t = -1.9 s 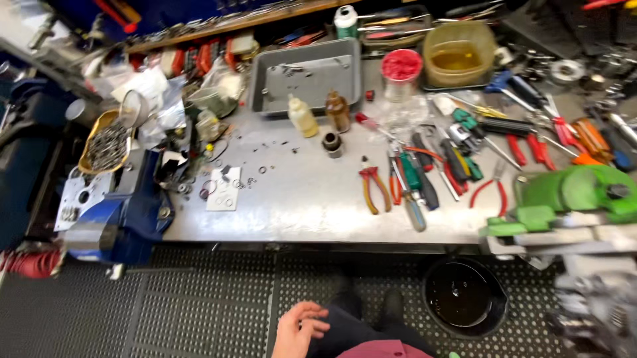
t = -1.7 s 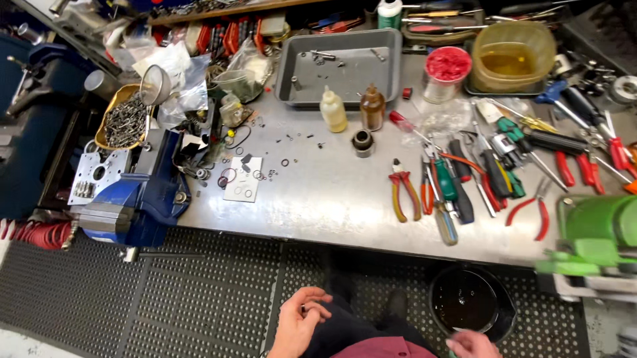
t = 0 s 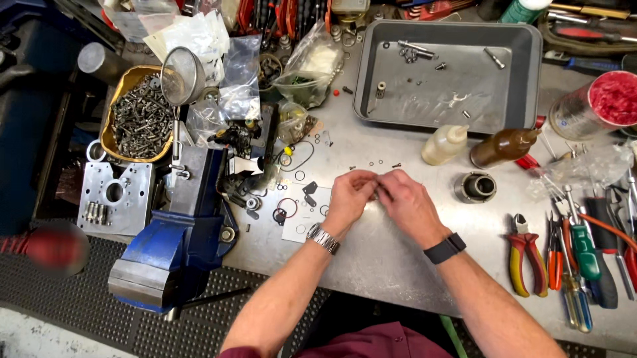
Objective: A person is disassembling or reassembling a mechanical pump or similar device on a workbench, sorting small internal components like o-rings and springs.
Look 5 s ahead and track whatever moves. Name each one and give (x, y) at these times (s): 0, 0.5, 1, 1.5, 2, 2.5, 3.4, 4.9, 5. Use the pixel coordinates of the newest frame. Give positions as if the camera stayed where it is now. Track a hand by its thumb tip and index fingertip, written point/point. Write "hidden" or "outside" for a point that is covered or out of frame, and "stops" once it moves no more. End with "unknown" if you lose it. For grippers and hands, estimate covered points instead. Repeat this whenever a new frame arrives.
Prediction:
flat dark angular plate: hidden hidden hidden (340, 144) (443, 203) (426, 233) (369, 279) (360, 281) (360, 285)
flat dark plate with holes: (280, 216) (280, 216) (280, 216) (280, 216) (280, 216) (280, 216) (279, 220) (313, 242) (346, 258)
left hand: (374, 183)/(377, 176) (323, 146)/(324, 139) (323, 145)/(327, 138) (338, 151)/(337, 149) (440, 206)/(435, 192) (418, 243)/(420, 226) (263, 225)/(266, 224) (310, 244)/(309, 237) (338, 264)/(345, 255)
right hand: (379, 191)/(376, 183) (398, 217)/(393, 210) (412, 237)/(406, 229) (426, 249)/(418, 241) (456, 219)/(455, 207) (430, 243)/(433, 229) (375, 282)/(378, 277) (369, 285)/(373, 277) (370, 285)/(373, 275)

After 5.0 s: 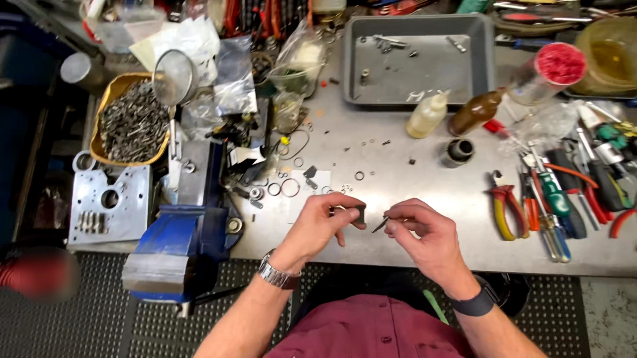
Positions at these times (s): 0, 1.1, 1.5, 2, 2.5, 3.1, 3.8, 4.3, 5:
flat dark angular plate: (380, 226) (514, 181) (516, 179) (519, 181) hidden hidden hidden hidden hidden
flat dark plate with holes: (359, 214) (535, 177) (539, 175) (543, 177) (558, 187) (554, 188) (557, 197) (539, 200) (451, 196)
left hand: (357, 213)/(361, 205) (507, 190)/(509, 177) (517, 192)/(521, 172) (530, 191)/(531, 173) (539, 210)/(540, 189) (533, 211)/(541, 191) (546, 213)/(554, 202) (537, 219)/(535, 205) (445, 210)/(449, 198)
right hand: (390, 223)/(390, 215) (523, 182)/(519, 173) (520, 181)/(513, 175) (514, 189)/(513, 181) (528, 197)/(507, 202) (525, 197)/(507, 205) (521, 206)/(498, 206) (509, 202)/(487, 216) (448, 202)/(436, 213)

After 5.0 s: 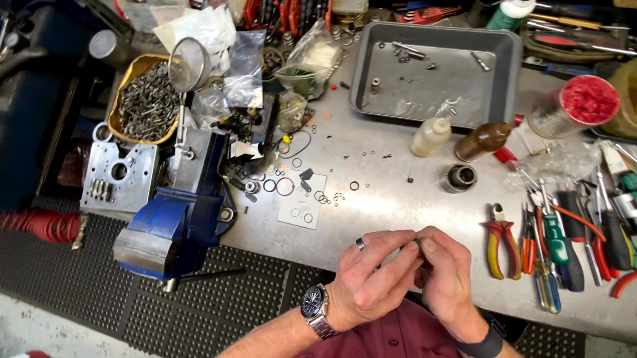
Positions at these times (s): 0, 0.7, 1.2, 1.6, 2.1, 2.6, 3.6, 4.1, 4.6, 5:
flat dark plate with holes: (417, 242) (303, 221) (292, 217) (299, 217) (336, 204) (411, 211) (448, 220) (456, 218) stops
left hand: (409, 255)/(412, 244) (299, 226)/(296, 207) (290, 216)/(293, 205) (287, 219)/(295, 208) (325, 209)/(335, 197) (411, 226)/(415, 205) (457, 240)/(470, 220) (458, 242)/(472, 225) (460, 243)/(468, 225) (457, 242)/(466, 229)
right hand: (425, 241)/(411, 249) (332, 140)/(333, 143) (347, 193)/(346, 185) (325, 174)/(325, 176) (342, 213)/(340, 203) (421, 220)/(422, 212) (459, 223)/(455, 215) (469, 219)/(451, 227) (461, 229)/(458, 224) (463, 227)/(459, 218)

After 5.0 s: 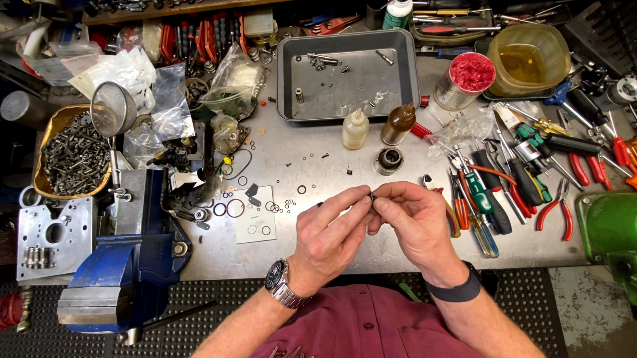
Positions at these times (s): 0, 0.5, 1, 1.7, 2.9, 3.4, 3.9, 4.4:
flat dark plate with holes: (372, 198) (375, 198) (369, 205) (370, 208) (358, 224) (357, 224) (330, 189) (330, 189)
left hand: (367, 214)/(369, 200) (367, 217)/(374, 208) (367, 218)/(373, 209) (366, 223)/(374, 212) (351, 238)/(354, 228) (347, 236)/(349, 225) (284, 271)/(279, 268) outside
right hand: (377, 201)/(373, 195) (378, 194)/(367, 215) (378, 205)/(370, 208) (378, 210)/(375, 225) (362, 223)/(354, 232) (359, 216)/(355, 231) (352, 199)/(357, 196) (326, 159)/(327, 158)

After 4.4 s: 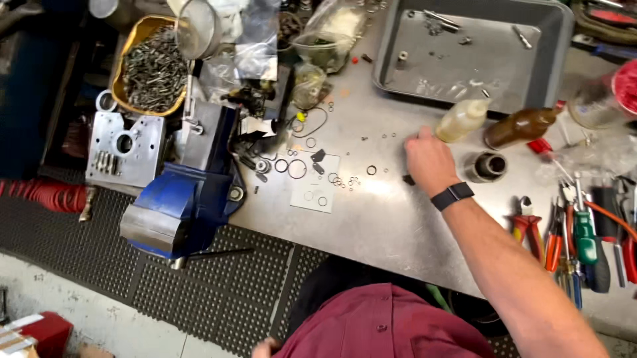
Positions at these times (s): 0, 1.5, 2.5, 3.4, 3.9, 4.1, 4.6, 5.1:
left hand: (267, 336)/(274, 347) (297, 234)/(316, 225) (308, 241)/(319, 234) (307, 244)/(318, 238) (307, 245)/(317, 241) (309, 244)/(319, 241) (314, 244)/(324, 240) (414, 186)/(411, 175)
right hand: (414, 144)/(415, 143) (421, 228)/(422, 222) (417, 230)/(418, 223) (416, 232)/(417, 227) (416, 234)/(419, 231) (418, 232)/(419, 227) (415, 238)/(417, 231) (441, 252)/(441, 246)

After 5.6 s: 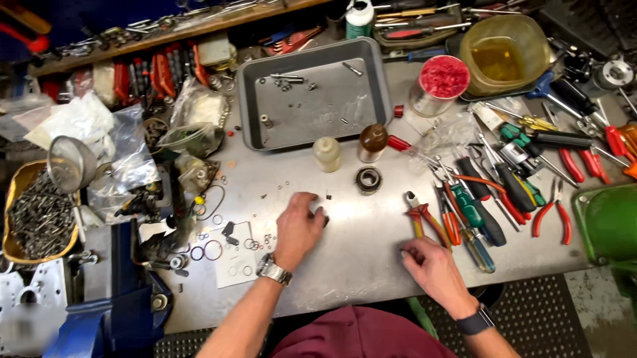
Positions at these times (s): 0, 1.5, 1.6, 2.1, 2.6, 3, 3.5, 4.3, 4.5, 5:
metal cylindrical sleeve: (266, 121) hidden (309, 114) (320, 123) stops
small clear bag of parts: (196, 175) (196, 175) (196, 175) (196, 175) (196, 175) (196, 175) (196, 175) (196, 175) (196, 175) (200, 163)
left hand: (322, 210)/(319, 200) (286, 115)/(283, 115) (307, 114)/(306, 115) (293, 232)/(292, 233) unknown
right hand: (407, 255)/(407, 250) (380, 217)/(378, 216) (378, 218)/(378, 217) (381, 225)/(381, 223) (357, 243)/(357, 242) (354, 257)/(354, 256) (371, 261)/(371, 256) (355, 264)/(356, 263) (356, 262)/(356, 260) (363, 264)/(365, 262)

